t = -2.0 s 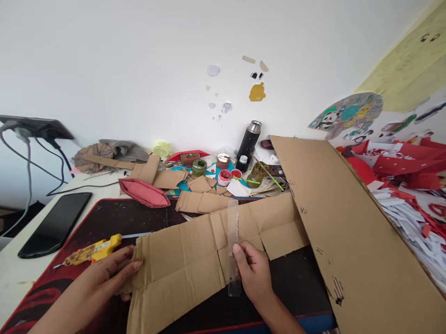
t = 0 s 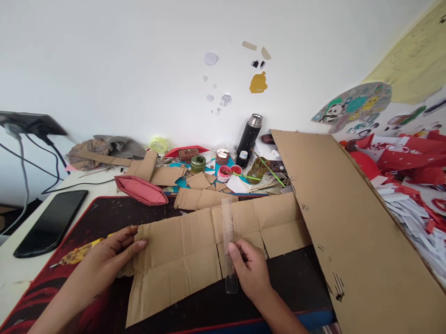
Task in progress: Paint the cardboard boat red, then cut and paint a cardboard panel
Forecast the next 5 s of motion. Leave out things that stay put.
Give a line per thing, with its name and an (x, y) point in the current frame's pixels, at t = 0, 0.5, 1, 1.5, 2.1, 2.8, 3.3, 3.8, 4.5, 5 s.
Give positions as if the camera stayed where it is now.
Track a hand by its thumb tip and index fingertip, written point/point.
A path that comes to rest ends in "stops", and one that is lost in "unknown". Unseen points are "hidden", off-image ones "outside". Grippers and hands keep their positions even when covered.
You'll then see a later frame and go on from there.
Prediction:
pinkish-red cardboard boat hull: (141, 190) (141, 190) (141, 190) (141, 190) (146, 194) (156, 180) (162, 171) stops
left hand: (150, 239)/(145, 231) (148, 238)/(142, 235) (112, 218)/(109, 197) (128, 199)/(150, 172) (129, 194)/(156, 176) unknown

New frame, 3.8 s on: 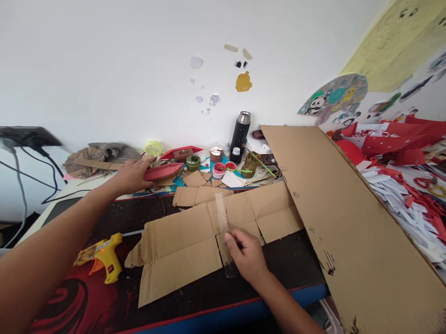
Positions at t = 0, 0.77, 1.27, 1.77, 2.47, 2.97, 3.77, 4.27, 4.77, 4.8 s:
yellow hot glue gun: (103, 250) (103, 250) (103, 250) (103, 250) (103, 250) (103, 250) (95, 257) (90, 242) stops
thin dark pencil: hidden hidden hidden hidden (139, 227) (157, 230) hidden hidden hidden hidden
left hand: (155, 181)/(153, 158) (151, 176)/(154, 157) (149, 178)/(153, 157) (154, 174)/(153, 155) (150, 217)/(137, 236) (160, 227)/(150, 247) (125, 270)/(133, 255) (130, 236)/(135, 232) (162, 232)/(163, 219) (165, 230)/(166, 218)

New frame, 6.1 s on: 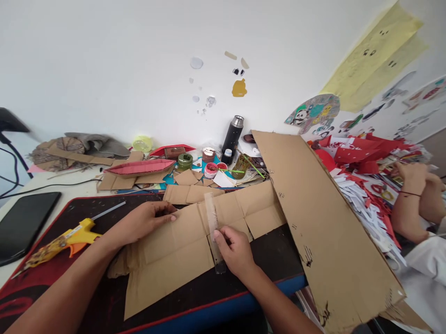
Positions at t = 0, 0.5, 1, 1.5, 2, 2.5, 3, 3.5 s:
thin dark pencil: (167, 212) (169, 214) (179, 209) (182, 208) (186, 206) stops
left hand: (179, 214)/(177, 217) (179, 218)/(178, 219) (185, 217)/(181, 214) (187, 218)/(181, 218) (193, 217)/(185, 214) (190, 219)/(186, 211) (190, 218)/(185, 213) (188, 219)/(183, 215)
right hand: (215, 230)/(221, 246) (210, 229)/(218, 243) (207, 231)/(212, 238) (201, 219)/(209, 225) (200, 215)/(205, 219) (197, 217)/(203, 220) stops

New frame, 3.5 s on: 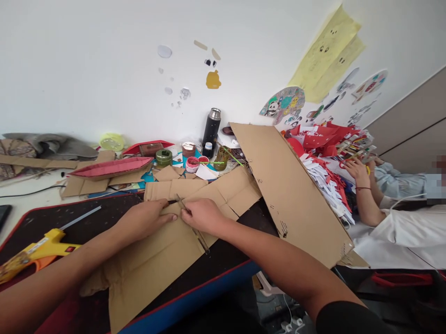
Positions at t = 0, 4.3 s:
long creased cardboard strip: (190, 229) (32, 135)
clear plastic ruler: (194, 225) (220, 203)
left hand: (172, 215)/(167, 212) (81, 179)/(25, 160)
right hand: (182, 211)/(187, 216) (217, 226)/(191, 232)

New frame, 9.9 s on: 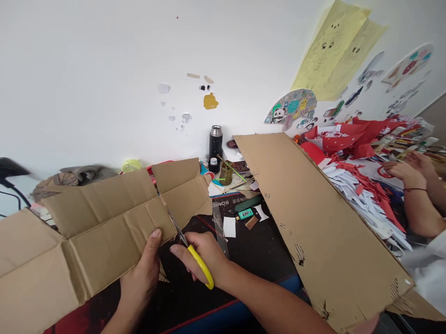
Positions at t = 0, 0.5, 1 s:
right hand: (162, 252)/(183, 259) (161, 263)/(172, 259) (164, 255)/(180, 260)

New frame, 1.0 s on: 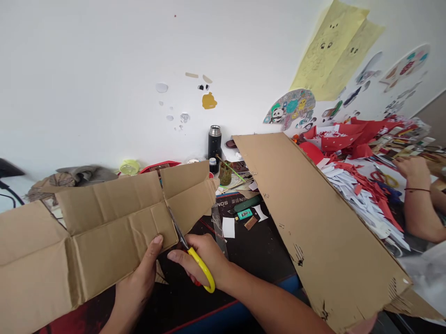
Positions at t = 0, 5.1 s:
long creased cardboard strip: (96, 232) (77, 239)
scissors with red and yellow handles: (186, 245) (175, 270)
left hand: (162, 244)/(155, 237) (134, 252)/(125, 231)
right hand: (162, 257)/(178, 262) (148, 291)/(154, 290)

